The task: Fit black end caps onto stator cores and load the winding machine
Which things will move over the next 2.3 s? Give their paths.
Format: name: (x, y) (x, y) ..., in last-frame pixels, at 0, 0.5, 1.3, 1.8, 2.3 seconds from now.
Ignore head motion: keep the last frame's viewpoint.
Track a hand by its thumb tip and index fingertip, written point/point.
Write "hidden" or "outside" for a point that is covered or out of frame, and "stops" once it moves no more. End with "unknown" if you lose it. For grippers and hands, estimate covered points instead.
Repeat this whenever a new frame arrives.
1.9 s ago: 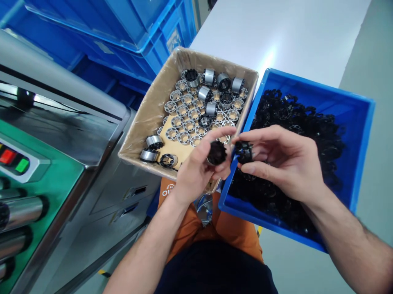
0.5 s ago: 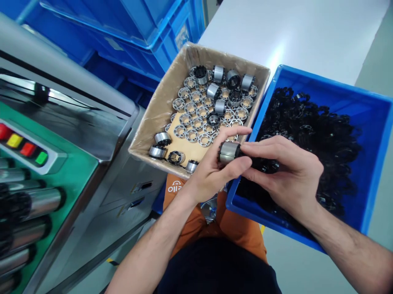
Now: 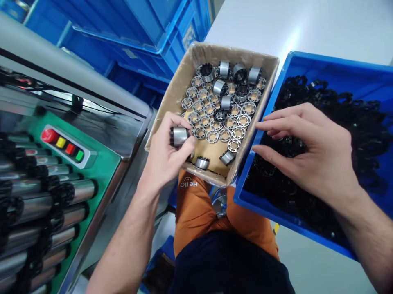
silver stator core: (179, 136) (194, 152) hidden hidden hidden
silver stator core with black cap: (227, 103) (227, 103) (223, 112) (224, 157) (210, 152)
left hand: (197, 138)/(191, 130) (200, 159)/(202, 151) unknown
right hand: (254, 147)/(251, 131) (248, 157)/(243, 150) (219, 122)/(219, 104) (226, 167)/(216, 153) (205, 158)/(206, 144)

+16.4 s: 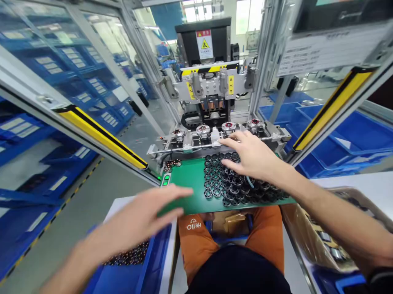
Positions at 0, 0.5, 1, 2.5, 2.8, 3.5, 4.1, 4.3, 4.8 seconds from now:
copper-wound stator: (177, 132) (175, 130) (178, 128) hidden hidden (172, 178) stops
copper-wound stator: (203, 128) (200, 127) hidden (181, 178) stops
red-wound stator: (228, 125) (228, 125) hidden (230, 124) (230, 126) (218, 115) (175, 188) (174, 184) (171, 184)
red-wound stator: (255, 123) (255, 123) hidden (253, 122) (252, 123) (280, 211) (185, 185) (184, 182) (178, 183)
left hand: (181, 207)/(191, 191) (178, 136)/(175, 132) (182, 135)/(178, 131) (230, 131)/(226, 127) (231, 133)/(227, 129) (223, 121)/(216, 126) (180, 192)/(178, 184) (179, 188)/(177, 183) (172, 190)/(171, 178)
right hand: (222, 159)/(218, 143) (199, 138)/(202, 133) unknown

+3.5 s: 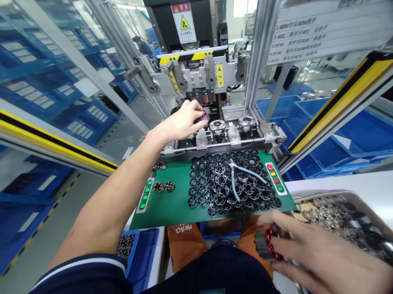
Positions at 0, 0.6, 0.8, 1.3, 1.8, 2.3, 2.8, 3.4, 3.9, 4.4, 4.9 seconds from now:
red-wound stator: (202, 114) (159, 195) (158, 191) (153, 191) stops
red-wound stator: (268, 244) (168, 194) (168, 189) (161, 191) stops
black-capped stator core: hidden hidden hidden hidden (193, 205) (153, 234) (161, 217) (148, 220) (148, 221) (138, 196) (155, 127)
black-capped stator core: hidden hidden hidden hidden hidden (173, 221) (182, 214) (175, 217) (175, 216) (167, 191) (191, 124)
left hand: (207, 122)/(201, 127) (163, 200)/(162, 191) (163, 196)/(161, 190) (153, 201)/(151, 187) (196, 208)/(197, 205) (156, 246)/(160, 218) (168, 218)/(164, 211) (156, 222)/(151, 212) (155, 218)/(152, 212) (146, 199)/(140, 188) (162, 134)/(157, 123)
right hand: (269, 253)/(274, 259) (161, 206)/(167, 194) (162, 199)/(168, 189) (172, 224)/(173, 213) (199, 204)/(199, 205) (171, 230)/(181, 218) (180, 219)/(178, 211) (174, 225)/(170, 214) (173, 221)/(170, 211) (168, 198)/(163, 189) (191, 128)/(190, 121)

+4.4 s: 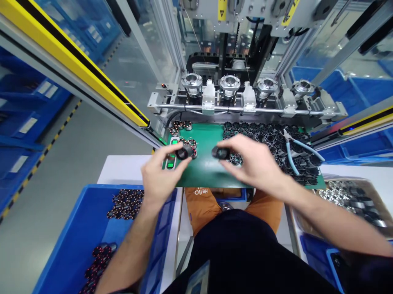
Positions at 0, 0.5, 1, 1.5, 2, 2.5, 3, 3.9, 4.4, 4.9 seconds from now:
black-capped stator core: (184, 153) (189, 72) (189, 74) (193, 80) stops
black-capped stator core: (221, 153) (232, 79) (230, 77) (227, 83) stops
black-capped stator core: hidden hidden hidden hidden hidden (210, 164) (187, 177) (188, 176) (203, 160) (274, 73)
black-capped stator core: hidden hidden hidden hidden hidden (231, 164) (214, 175) (210, 174) (233, 163) (314, 74)
left hand: (189, 158)/(183, 145) (194, 85)/(189, 67) (192, 82)/(187, 72) (201, 105)/(196, 84) (224, 154)/(222, 149) (214, 168)/(208, 161) (191, 179)/(188, 170) (192, 179)/(188, 172) (206, 164)/(201, 152) (274, 82)/(277, 70)
right hand: (221, 160)/(215, 150) (230, 86)/(233, 74) (222, 80)/(231, 71) (221, 86)/(224, 78) (233, 152)/(235, 150) (227, 172)/(231, 164) (209, 181)/(208, 173) (204, 179)/(205, 171) (229, 173)/(226, 161) (312, 81)/(312, 68)

